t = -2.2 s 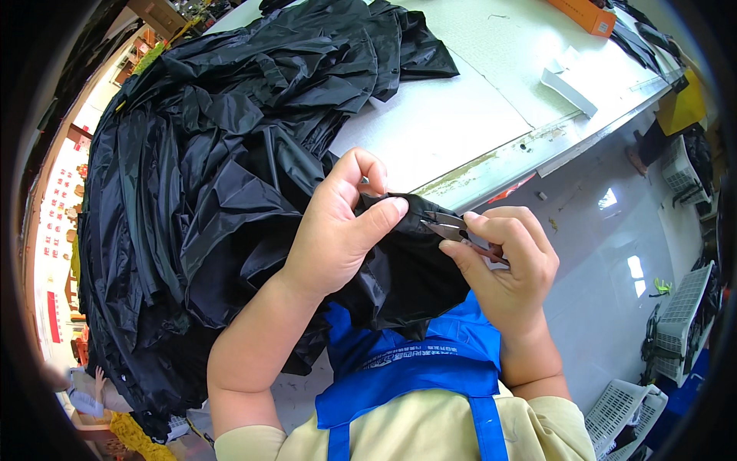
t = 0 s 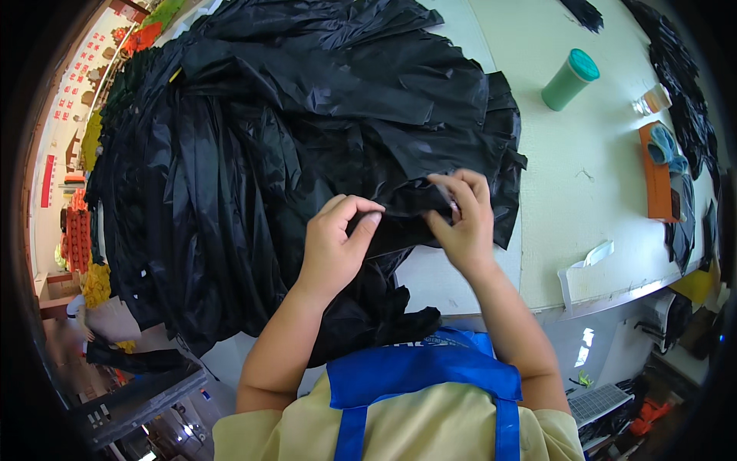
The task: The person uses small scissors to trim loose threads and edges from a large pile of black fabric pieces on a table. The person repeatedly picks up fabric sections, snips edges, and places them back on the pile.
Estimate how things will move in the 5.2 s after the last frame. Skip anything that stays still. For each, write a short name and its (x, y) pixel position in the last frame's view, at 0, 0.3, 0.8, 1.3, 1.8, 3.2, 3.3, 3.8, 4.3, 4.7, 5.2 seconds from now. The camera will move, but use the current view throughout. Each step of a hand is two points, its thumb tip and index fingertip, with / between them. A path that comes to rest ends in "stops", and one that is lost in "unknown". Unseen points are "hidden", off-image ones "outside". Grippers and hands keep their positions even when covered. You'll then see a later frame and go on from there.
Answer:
small thread scissors: (454, 209) (440, 167) (396, 206) (478, 154) (411, 197) (431, 167) (445, 163) (481, 223) (451, 233) (489, 209) (428, 201)
black fabric piece: (405, 217) (382, 215) (362, 224) (332, 248) hidden hidden hidden hidden hidden hidden hidden
black fabric piece: hidden hidden hidden hidden (379, 202) (380, 202) (385, 201) (274, 196) hidden hidden hidden
black fabric piece: hidden hidden hidden hidden hidden hidden hidden (447, 185) (431, 159) (423, 179) (421, 161)
left hand: (377, 220)/(379, 211) (351, 199)/(364, 199) (350, 204)/(370, 199) (319, 311)/(330, 308) (374, 244)/(353, 201) (348, 187)/(354, 222) (344, 194)/(354, 214) (289, 254)/(289, 245) (425, 201)/(427, 191) (400, 187)/(407, 188) (401, 198)/(405, 200)
right hand: (432, 211)/(437, 181) (418, 184)/(424, 162) (385, 231)/(408, 198) (451, 149)/(457, 148) (416, 194)/(408, 183) (405, 173)/(408, 163) (427, 172)/(430, 144) (469, 221)/(485, 207) (426, 240)/(430, 211) (479, 206)/(491, 193) (416, 213)/(436, 198)

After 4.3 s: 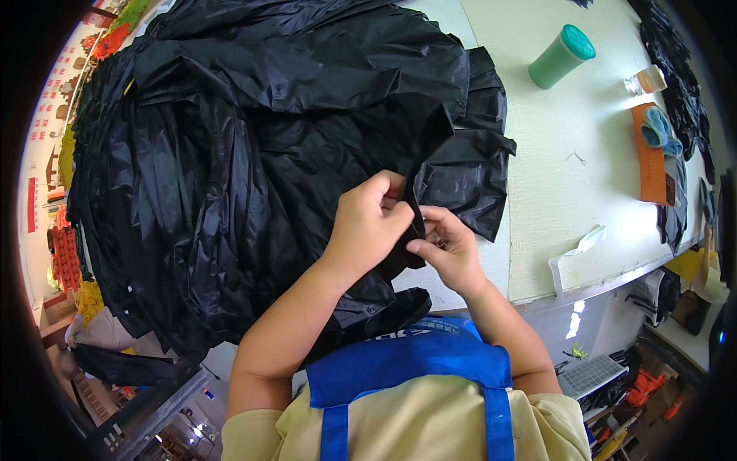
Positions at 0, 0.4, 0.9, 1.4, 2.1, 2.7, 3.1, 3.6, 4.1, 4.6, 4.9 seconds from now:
small thread scissors: (435, 236) (478, 216) (407, 209) (450, 206) (437, 198) (458, 196) (442, 198) (417, 181) (407, 145) (385, 179) (364, 183)
black fabric piece: (409, 156) (400, 185) (397, 164) (284, 253) hidden hidden hidden hidden hidden hidden hidden
black fabric piece: hidden hidden hidden (380, 199) (391, 180) (395, 176) (400, 178) (375, 178) (355, 210) (346, 208) (343, 209)
left hand: (404, 205)/(407, 193) (374, 196)/(382, 197) (376, 210)/(380, 213) (252, 285)/(259, 261) (388, 230)/(383, 202) (392, 213)/(387, 204) (394, 216)/(393, 202) (356, 188)/(360, 181) (328, 183)/(334, 186) (314, 182)/(333, 177) (317, 184)/(338, 179)
right hand: (407, 246)/(411, 214) (466, 213)/(480, 196) (394, 224)/(417, 206) (438, 204)/(430, 201) (407, 206)/(413, 209) (437, 199)/(434, 199) (424, 205)/(426, 196) (398, 188)/(398, 167) (377, 163)/(374, 160) (375, 200)/(393, 172) (355, 200)/(374, 178)

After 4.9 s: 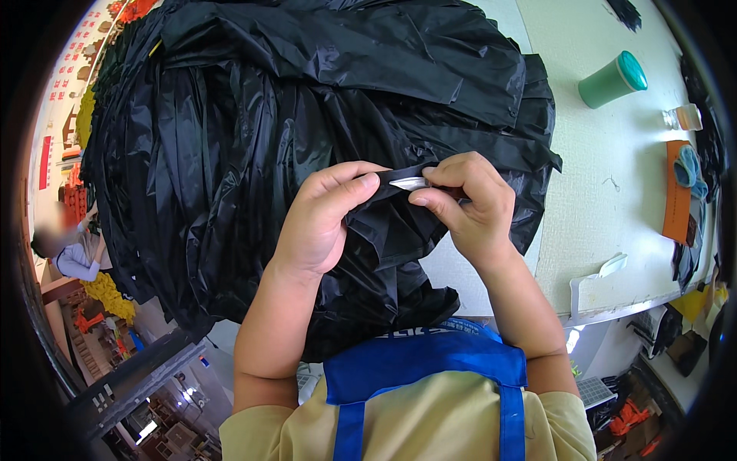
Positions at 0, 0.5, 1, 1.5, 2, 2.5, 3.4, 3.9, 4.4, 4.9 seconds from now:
small thread scissors: (419, 183) (460, 187) (440, 190) (400, 224) (480, 180) (466, 198) (435, 181) (440, 146) (448, 140) (457, 208)
black fabric piece: (391, 207) (399, 212) (383, 212) (375, 212) (358, 212) hidden hidden hidden hidden hidden
black fabric piece: hidden hidden hidden hidden hidden (419, 198) (403, 206) (405, 199) (396, 197) (352, 233)
left hand: (370, 178)/(393, 175) (365, 204)/(363, 207) (351, 226)/(346, 235) (359, 229)/(350, 242) (295, 210)/(303, 195) (398, 260)/(380, 248) (388, 196)/(377, 187) (376, 188)/(375, 170) (362, 185)/(380, 178) (335, 243)/(340, 224)
right hand: (407, 200)/(431, 179) (418, 196)/(420, 186) (433, 206)/(434, 186) (393, 244)/(402, 221) (468, 186)/(468, 175) (445, 206)/(445, 205) (416, 183)/(415, 176) (407, 162)/(422, 170) (419, 157)/(424, 161) (438, 213)/(441, 209)

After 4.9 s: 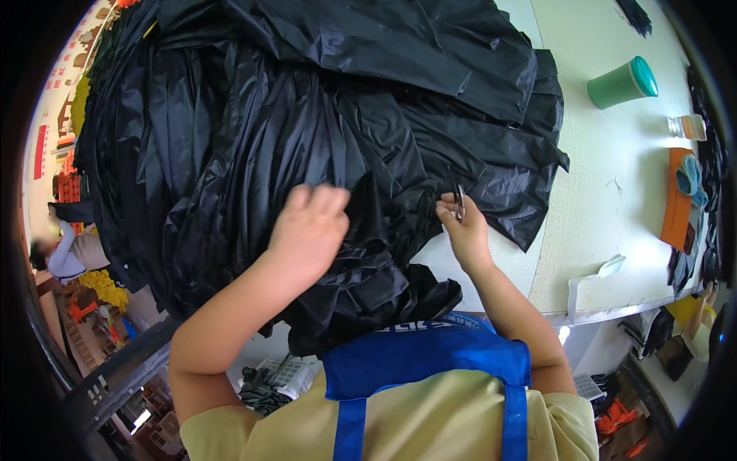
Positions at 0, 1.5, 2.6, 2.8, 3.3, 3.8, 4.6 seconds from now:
small thread scissors: (459, 202) (413, 186) (490, 186) (507, 201) (489, 208) (453, 188) (447, 242)
black fabric piece: (420, 190) (387, 200) (423, 176) (427, 182) (422, 180) (379, 198) (385, 194)
left hand: (333, 235)/(339, 215) (348, 181)/(329, 198) (392, 237)/(395, 197) (392, 268)/(378, 250) (409, 239)/(380, 207) (326, 189)/(348, 179) (326, 226)/(319, 168)
right hand: (440, 205)/(443, 201) (415, 200)/(424, 177) (475, 185)/(484, 168) (490, 197)/(479, 198) (470, 208)/(442, 199) (433, 193)/(419, 186) (444, 226)/(431, 214)

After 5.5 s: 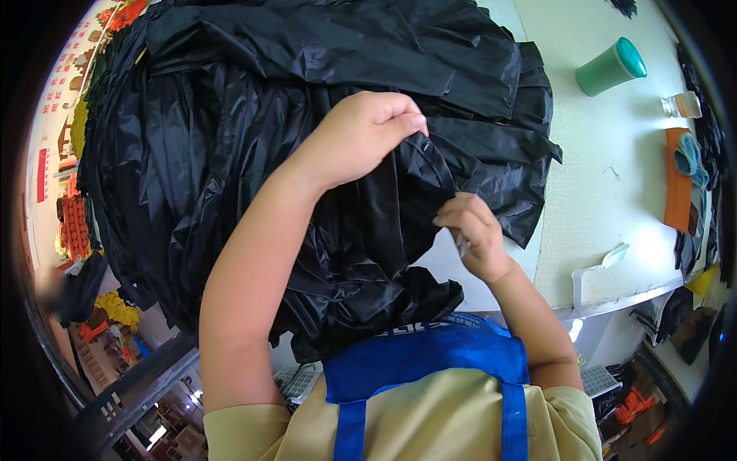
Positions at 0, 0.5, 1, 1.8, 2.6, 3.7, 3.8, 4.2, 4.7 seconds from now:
small thread scissors: (462, 242) (496, 204) (472, 195) (435, 170) (457, 223) (459, 191) (462, 193) (453, 194) (447, 188)
black fabric piece: (409, 190) (404, 192) (409, 195) (397, 199) (317, 186) hidden hidden hidden hidden
black fabric piece: hidden hidden hidden hidden (408, 205) (391, 195) (400, 193) (404, 205) (363, 218)
left hand: (424, 127)/(415, 138) (396, 137)/(395, 127) (403, 149)/(392, 150) (386, 155)/(388, 144) (361, 264)/(346, 258) (345, 187)/(352, 196) (348, 197)/(358, 196) (387, 251)/(377, 231) (345, 244)/(353, 216)
right hand: (449, 232)/(440, 222) (458, 202)/(454, 201) (461, 188)/(454, 180) (434, 185)/(452, 171) (447, 223)/(442, 220) (433, 200)/(445, 163) (446, 200)/(457, 166) (445, 205)/(446, 189) (421, 249)/(416, 232)

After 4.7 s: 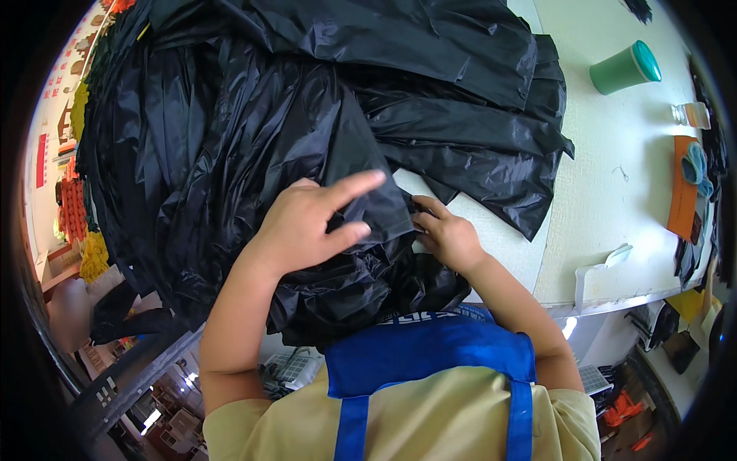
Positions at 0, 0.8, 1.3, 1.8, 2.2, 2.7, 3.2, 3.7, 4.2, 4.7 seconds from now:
small thread scissors: (457, 175) (446, 164) (465, 131) (452, 131) (452, 134) (567, 196) (572, 236) (593, 164) (580, 193) (554, 192)
black fabric piece: hidden (395, 193) (378, 182) (385, 178) (391, 181) hidden hidden hidden hidden hidden
black fabric piece: (512, 171) (512, 171) (512, 171) (512, 171) (512, 171) (518, 170) (541, 193) (522, 207) (534, 238) (488, 226)
left hand: (348, 228)/(359, 199) (377, 216)/(378, 187) (314, 168)/(325, 170) (349, 163)/(336, 168) (373, 162)/(366, 179) (455, 234)/(457, 211) (478, 187)/(500, 169) (455, 178)/(445, 174) (513, 246)/(527, 170) (484, 197)/(493, 170)
right hand: (426, 237)/(421, 219) (422, 174)/(428, 181) (445, 141)/(457, 155) (429, 139)/(438, 155) (434, 146)/(430, 154) (540, 199)/(547, 185) (548, 215)/(566, 200) (571, 177)/(567, 171) (550, 204)/(551, 182) (535, 217)/(535, 180)

